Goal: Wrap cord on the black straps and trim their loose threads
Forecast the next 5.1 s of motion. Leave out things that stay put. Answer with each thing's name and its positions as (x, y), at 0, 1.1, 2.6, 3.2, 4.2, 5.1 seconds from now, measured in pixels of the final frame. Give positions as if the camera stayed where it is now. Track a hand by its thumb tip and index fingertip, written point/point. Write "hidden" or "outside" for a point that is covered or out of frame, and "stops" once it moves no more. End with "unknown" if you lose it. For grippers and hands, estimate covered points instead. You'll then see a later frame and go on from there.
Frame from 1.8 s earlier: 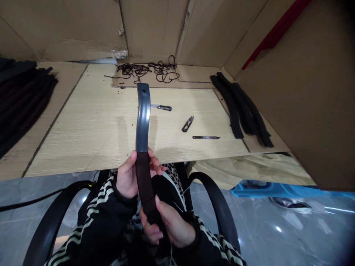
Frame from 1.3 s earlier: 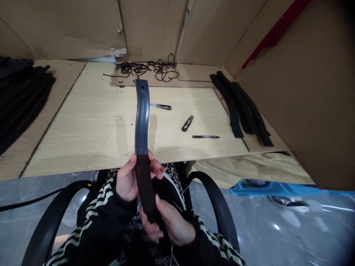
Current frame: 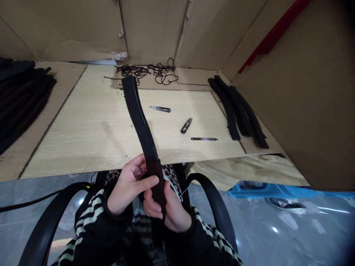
black strap with brown cord wrap: (154, 170) (146, 163) (123, 172) (131, 173) (139, 170) (144, 163)
left hand: (162, 175)/(159, 162) (149, 159)/(154, 153) (135, 152)/(127, 162) (120, 155)/(137, 152) (126, 158)/(110, 134) (151, 222)/(156, 162)
right hand: (168, 178)/(147, 198) (141, 194)/(144, 176) (134, 211)/(140, 208) (139, 218)/(140, 214) (143, 204)/(147, 204) (141, 210)/(138, 180)

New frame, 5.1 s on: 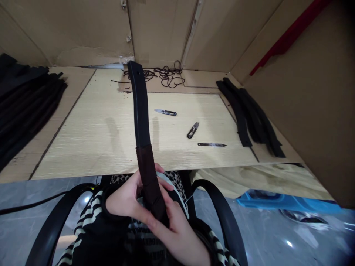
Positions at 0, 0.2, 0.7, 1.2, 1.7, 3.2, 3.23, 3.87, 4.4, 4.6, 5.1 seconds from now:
black strap with brown cord wrap: (148, 170) (147, 170) (142, 176) (140, 178) (140, 179) (151, 167) (151, 167) (148, 169) (145, 169) (143, 171) (138, 175)
left hand: (155, 237)/(161, 170) (154, 216)/(157, 168) (130, 187)/(159, 175) (122, 181)/(151, 168) (118, 164)/(148, 164) (149, 221)/(167, 184) (148, 217)/(166, 184) (153, 215)/(167, 188) (130, 190)/(163, 168) (138, 183)/(158, 173) (133, 177)/(154, 172)
right hand: (144, 221)/(142, 187) (144, 221)/(144, 190) (145, 222)/(147, 214) (145, 226)/(146, 216) (145, 224)/(146, 214) (147, 216)/(146, 185) (146, 217)/(146, 186) (144, 219)/(146, 190) (144, 220)/(147, 199) (143, 223)/(147, 203) (141, 225)/(144, 204)

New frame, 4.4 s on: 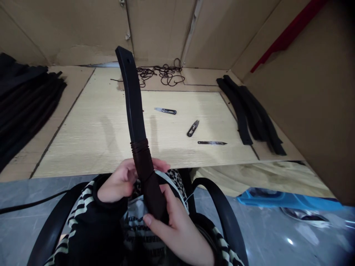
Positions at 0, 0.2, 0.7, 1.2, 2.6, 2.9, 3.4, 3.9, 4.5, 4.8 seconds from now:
black strap with brown cord wrap: (144, 167) (142, 170) (138, 173) (141, 167) (145, 163) (143, 166) (141, 167) (142, 169) (142, 170) (148, 166)
left hand: (129, 188)/(162, 166) (137, 181)/(157, 171) (132, 175)/(153, 170) (123, 150)/(152, 144) (150, 150)/(134, 126) (145, 143)/(128, 118) (128, 146)/(144, 129) (130, 152)/(143, 136) (131, 169)/(145, 147) (145, 203)/(161, 157)
right hand: (144, 217)/(147, 197) (143, 220)/(146, 201) (141, 223)/(144, 202) (150, 204)/(146, 208) (151, 196)/(149, 199) (150, 200)/(148, 202) (150, 206)/(146, 208) (150, 209)/(145, 212) (151, 210)/(144, 209) (154, 203)/(142, 190)

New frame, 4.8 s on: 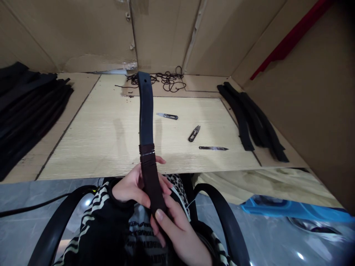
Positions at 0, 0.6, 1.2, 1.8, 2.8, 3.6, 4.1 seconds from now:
black strap with brown cord wrap: (149, 170) (146, 164) (152, 159) (153, 159) (125, 160) (144, 153) (143, 154)
left hand: (147, 208)/(163, 162) (149, 223)/(160, 169) (160, 201)/(150, 167) (157, 196)/(158, 157) (135, 143)/(133, 170) (154, 158)/(162, 164) (152, 153)/(157, 161)
right hand: (156, 208)/(144, 195) (148, 215)/(142, 196) (156, 212)/(144, 193) (159, 221)/(149, 209) (145, 226)/(146, 231) (157, 218)/(155, 224) (154, 211)/(153, 216)

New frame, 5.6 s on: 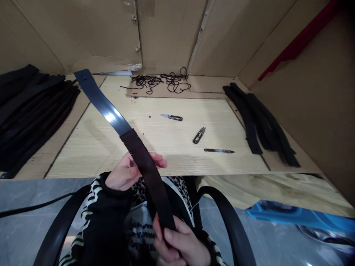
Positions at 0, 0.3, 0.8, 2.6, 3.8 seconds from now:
black strap with brown cord wrap: (144, 163) (140, 163) (140, 164) (141, 165) (153, 154)
left hand: (135, 165)/(157, 156) (126, 162)/(145, 157) (144, 192)/(158, 180) (143, 251)/(180, 201) (161, 182)/(173, 183)
right hand: (167, 235)/(161, 239) (168, 239)/(161, 244) (171, 238)/(162, 245) (173, 247)/(164, 254) (175, 220)/(157, 209)

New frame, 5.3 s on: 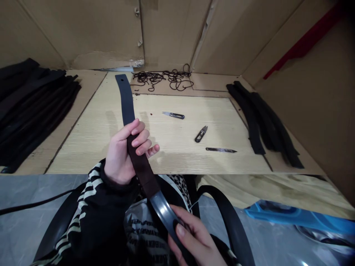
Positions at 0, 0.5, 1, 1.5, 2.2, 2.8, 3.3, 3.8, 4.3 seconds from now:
black strap with brown cord wrap: (140, 161) (143, 163) (152, 160) (159, 161) (155, 158) (159, 160) (148, 161) (131, 163) (141, 158)
left hand: (140, 122)/(135, 134) (142, 130)/(139, 142) (162, 131)/(154, 149) (172, 139)/(165, 156) (145, 109)/(156, 114) (162, 130)/(167, 131) (148, 136)/(146, 143) (113, 119)/(110, 145) (116, 121)/(128, 123)
right hand: (179, 224)/(161, 206) (175, 221)/(162, 204) (179, 218)/(161, 196) (185, 218)/(166, 198) (181, 211)/(164, 192) (180, 209)/(166, 191) (168, 207)/(166, 198) (162, 208)/(166, 202) (169, 203)/(171, 200)

